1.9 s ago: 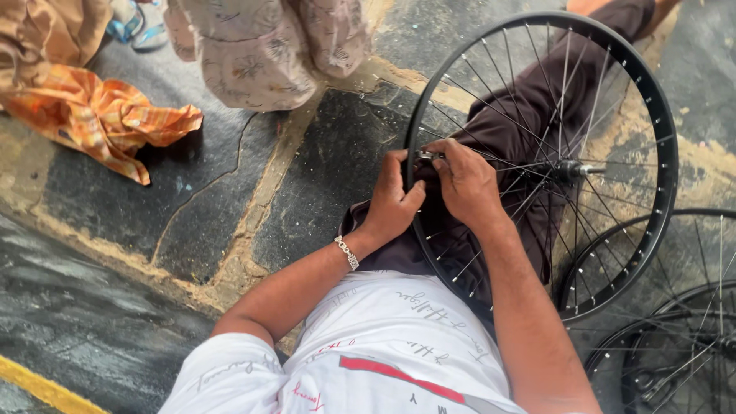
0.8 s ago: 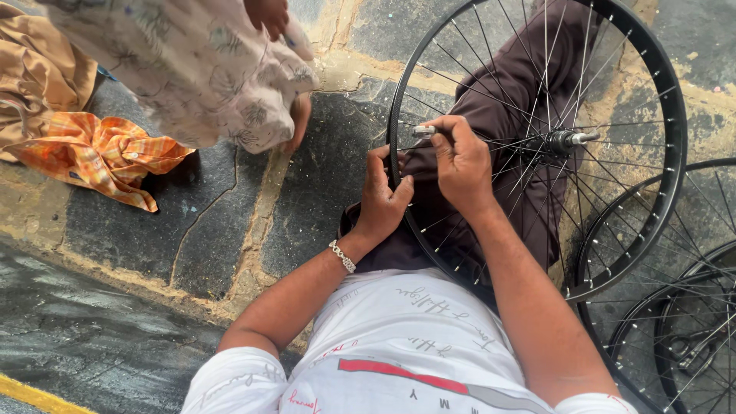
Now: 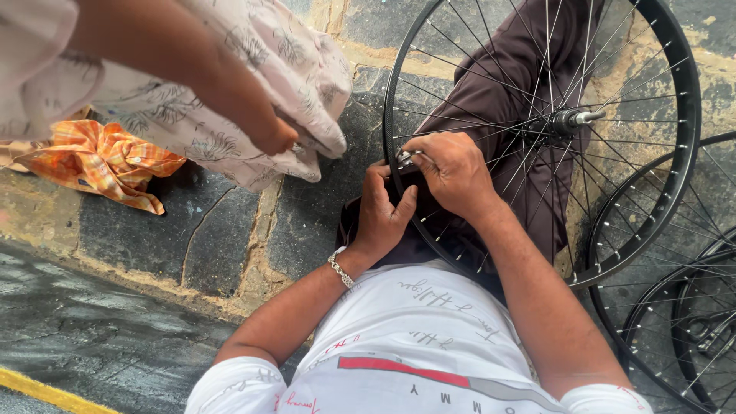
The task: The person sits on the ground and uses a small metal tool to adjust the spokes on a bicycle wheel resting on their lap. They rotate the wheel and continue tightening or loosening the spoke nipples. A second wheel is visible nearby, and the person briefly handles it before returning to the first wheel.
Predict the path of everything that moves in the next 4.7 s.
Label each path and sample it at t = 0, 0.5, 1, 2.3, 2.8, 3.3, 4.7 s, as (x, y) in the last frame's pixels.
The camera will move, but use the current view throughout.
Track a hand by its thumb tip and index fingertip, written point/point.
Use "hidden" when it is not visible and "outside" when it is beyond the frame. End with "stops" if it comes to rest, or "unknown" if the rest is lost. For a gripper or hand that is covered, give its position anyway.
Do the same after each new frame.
small round metal spoke wrench: (407, 158) (410, 163) (413, 162) (404, 135) (402, 147) (404, 149) (404, 153)
left hand: (416, 189)/(395, 171) (416, 191)/(397, 172) (415, 189)/(400, 171) (401, 165)/(388, 150) (401, 166)/(387, 149) (402, 167)/(387, 150) (402, 172)/(389, 151)
right hand: (414, 156)/(411, 148) (412, 156)/(411, 150) (418, 167)/(420, 158) (406, 132)/(415, 126) (408, 138)/(407, 132) (410, 140)/(407, 133) (407, 152)/(416, 154)

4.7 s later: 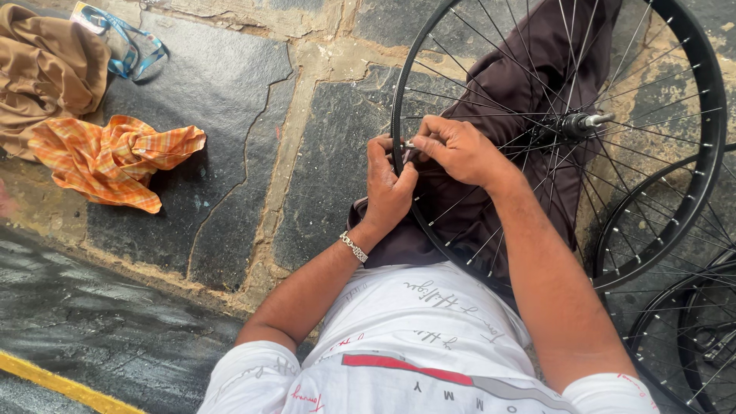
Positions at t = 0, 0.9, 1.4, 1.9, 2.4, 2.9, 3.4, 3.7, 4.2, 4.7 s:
small round metal spoke wrench: (412, 146) (415, 138) (412, 135) (413, 133) (415, 160) (416, 163) (420, 162) (417, 161) (447, 83) (415, 115)
left hand: (409, 165)/(396, 144) (418, 192)/(392, 147) (416, 192)/(394, 141) (419, 189)/(396, 147) (420, 185)/(398, 163) (420, 188)/(398, 159) (422, 188)/(401, 158) (419, 187)/(400, 158) (417, 143)/(395, 103) (411, 160)/(398, 133)
right hand: (415, 145)/(424, 148) (412, 154)/(415, 137) (414, 149)/(417, 139) (413, 148)/(419, 139) (423, 163)/(424, 157) (416, 145)/(420, 151) (416, 175)/(418, 154) (416, 171)/(421, 158) (445, 82)/(453, 78) (417, 132)/(418, 119)

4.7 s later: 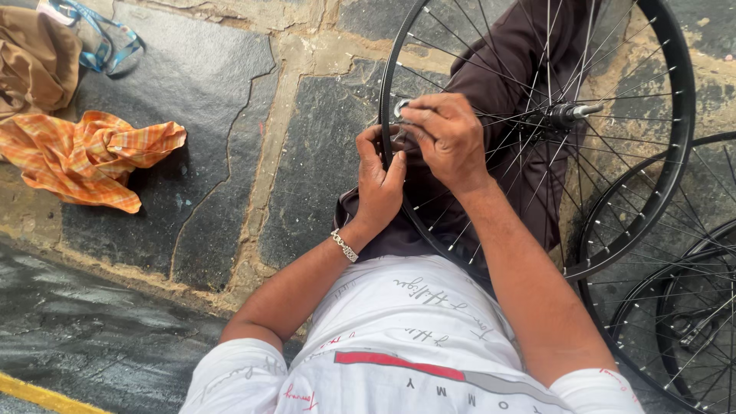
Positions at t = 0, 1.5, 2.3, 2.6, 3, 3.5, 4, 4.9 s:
small round metal spoke wrench: (404, 109) (413, 126) (407, 154) (407, 154) (404, 151) (404, 150) (402, 136) (406, 94)
left hand: (400, 155)/(386, 128) (410, 165)/(387, 123) (422, 169)/(385, 122) (424, 171)/(386, 122) (423, 170)/(385, 121) (427, 177)/(386, 123) (425, 176)/(386, 131) (409, 185)/(387, 137)
right hand: (406, 127)/(406, 113) (415, 128)/(416, 115) (407, 138)/(411, 146) (405, 139)/(410, 144) (401, 138)/(402, 141) (410, 166)/(402, 135) (406, 144)/(405, 119) (409, 95)/(417, 83)

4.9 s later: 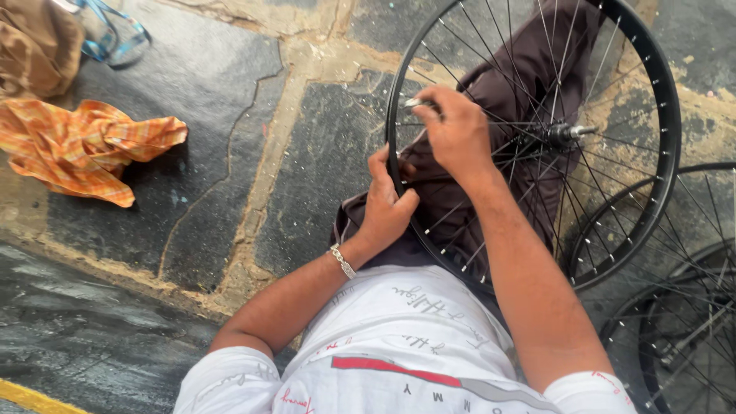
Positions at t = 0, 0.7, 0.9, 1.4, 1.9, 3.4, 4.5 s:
small round metal spoke wrench: (414, 103) (407, 150) (406, 152) (405, 151) (405, 151) (411, 114) (404, 140)
left hand: (411, 191)/(392, 144) (410, 187)/(393, 153) (411, 186)/(394, 151) (412, 185)/(394, 153) (412, 185)/(392, 154) (403, 150)/(396, 110) (408, 173)/(390, 142)
right hand: (417, 105)/(425, 93) (411, 142)/(409, 135) (410, 141)/(407, 138) (410, 141)/(407, 139) (410, 141)/(404, 136) (407, 124)/(424, 120) (407, 140)/(413, 131)

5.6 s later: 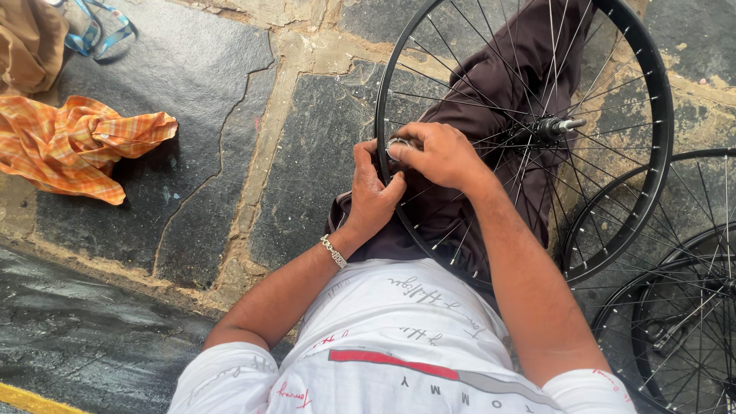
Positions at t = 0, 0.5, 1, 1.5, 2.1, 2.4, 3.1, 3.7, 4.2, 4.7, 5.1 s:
small round metal spoke wrench: (399, 146) (408, 138) (407, 93) (406, 104) (402, 106) (403, 106) (406, 104) (407, 104) (418, 86) (407, 128) (405, 129)
left hand: (400, 174)/(382, 146) (407, 160)/(393, 130) (406, 116)/(396, 80) (401, 161)/(384, 112) (400, 161)/(385, 111) (402, 160)/(384, 109) (401, 159)/(387, 109) (404, 161)/(387, 110) (406, 157)/(388, 128) (408, 160)/(392, 133) (406, 162)/(391, 135)
right hand: (395, 152)/(399, 139) (413, 136)/(418, 128) (403, 109)/(417, 103) (403, 118)/(410, 114) (403, 112)/(409, 102) (401, 106)/(400, 108) (397, 114)/(409, 87) (407, 99)/(410, 92) (417, 93)/(424, 83) (411, 128)/(410, 117) (410, 136)/(409, 119)

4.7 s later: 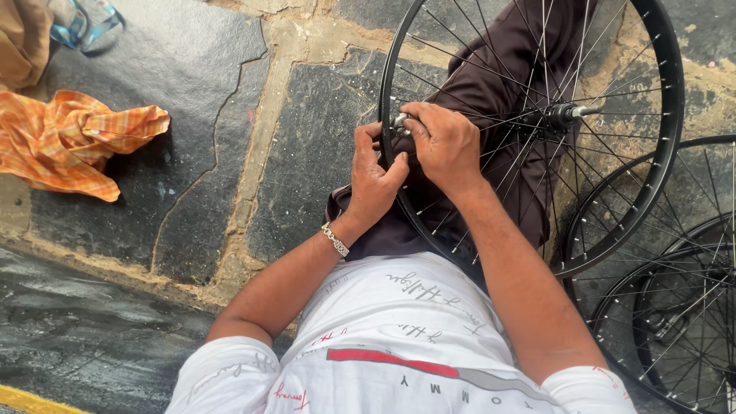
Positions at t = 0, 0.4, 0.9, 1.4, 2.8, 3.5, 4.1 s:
left hand: (403, 154)/(387, 127) (401, 156)/(386, 128) (402, 159)/(388, 127) (404, 137)/(389, 104) (393, 145)/(378, 115) (398, 145)/(378, 114) (402, 152)/(382, 123)
right hand: (406, 120)/(406, 110) (405, 129)/(405, 111) (401, 135)/(408, 126) (405, 122)/(414, 115) (401, 113)/(401, 113) (396, 114)/(396, 114) (400, 136)/(400, 105)

